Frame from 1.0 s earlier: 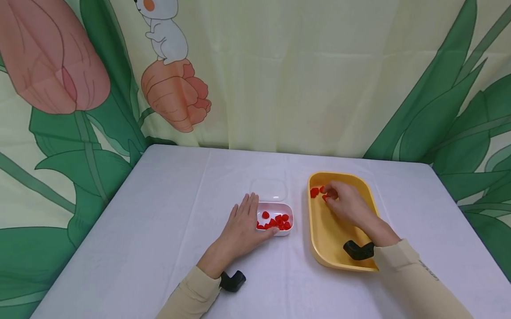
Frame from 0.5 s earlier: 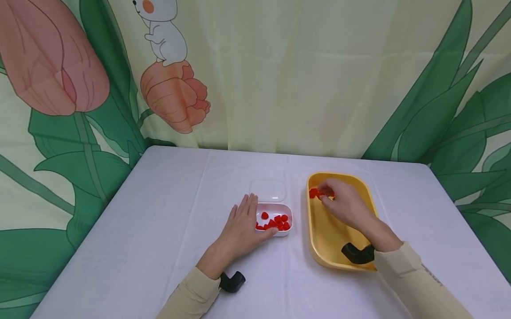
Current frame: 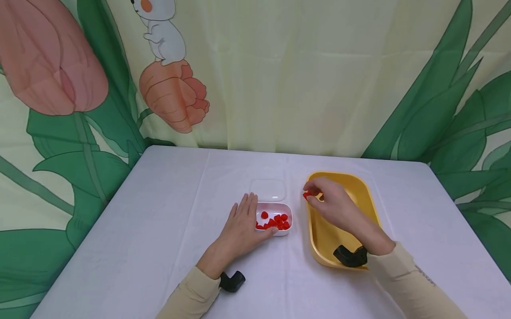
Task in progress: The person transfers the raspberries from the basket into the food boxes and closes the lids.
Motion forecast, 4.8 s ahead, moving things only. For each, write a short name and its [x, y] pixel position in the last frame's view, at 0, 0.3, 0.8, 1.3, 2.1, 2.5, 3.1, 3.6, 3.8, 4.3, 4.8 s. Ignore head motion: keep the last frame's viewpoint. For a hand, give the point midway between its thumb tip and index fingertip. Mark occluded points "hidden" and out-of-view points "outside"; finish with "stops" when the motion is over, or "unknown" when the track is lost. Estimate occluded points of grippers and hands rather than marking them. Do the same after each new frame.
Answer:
red raspberry: [307, 194] [297, 198] [288, 204] [282, 208] stops
right hand: [310, 196] [299, 199] [288, 206] [283, 210] [289, 205] [298, 196] [315, 189] [327, 190] [330, 189] stops

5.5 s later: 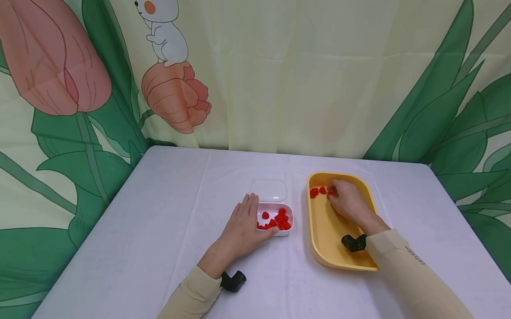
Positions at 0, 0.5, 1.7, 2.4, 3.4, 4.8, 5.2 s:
red raspberry: [330, 193] [330, 193] [325, 196] [318, 193] [300, 197] [275, 217] [275, 217]
right hand: [332, 193] [333, 194] [328, 195] [319, 195] [301, 198] [283, 210] [289, 204]

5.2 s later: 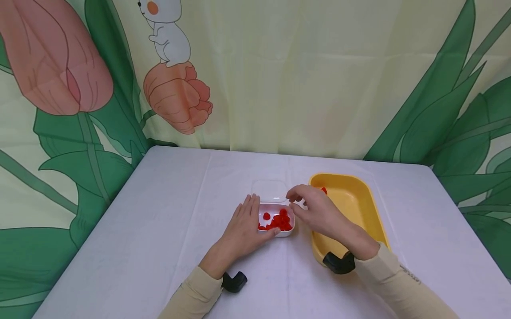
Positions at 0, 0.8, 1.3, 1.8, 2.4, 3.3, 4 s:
right hand: [291, 205] [307, 194] [315, 192] [322, 193] [327, 192] stops

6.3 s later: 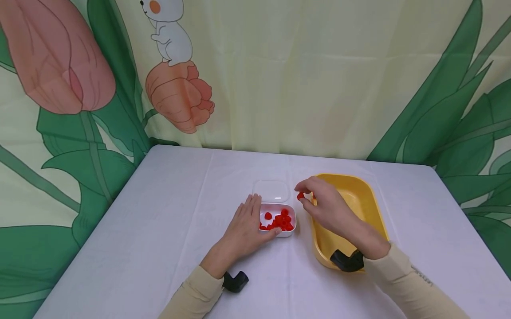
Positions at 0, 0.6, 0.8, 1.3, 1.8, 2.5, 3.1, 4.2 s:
red raspberry: [300, 196] [286, 203] [283, 205] [277, 209] [273, 217] [264, 222] stops
right hand: [300, 197] [286, 205] [283, 207] [276, 211] [275, 213] [281, 208] [296, 196] [318, 191]

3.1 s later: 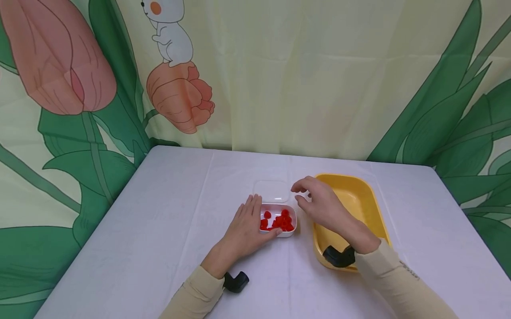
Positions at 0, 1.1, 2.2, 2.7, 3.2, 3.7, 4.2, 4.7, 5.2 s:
right hand: [296, 196] [318, 192] [320, 198] [319, 200] [318, 201] [318, 200] [320, 199] [321, 196] [318, 193]

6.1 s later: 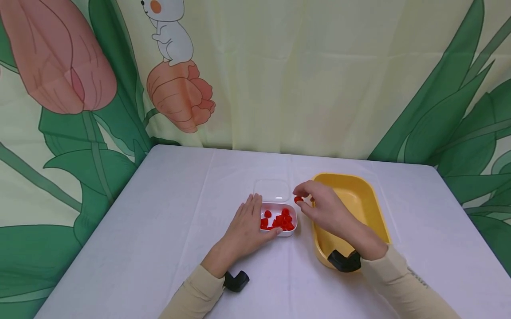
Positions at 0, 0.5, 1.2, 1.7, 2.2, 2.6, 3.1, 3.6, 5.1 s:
red raspberry: [298, 199] [286, 205] [271, 222] stops
right hand: [298, 200] [286, 207] [275, 213] [282, 209] [294, 200] [303, 195] [312, 193] [320, 191] [324, 192]

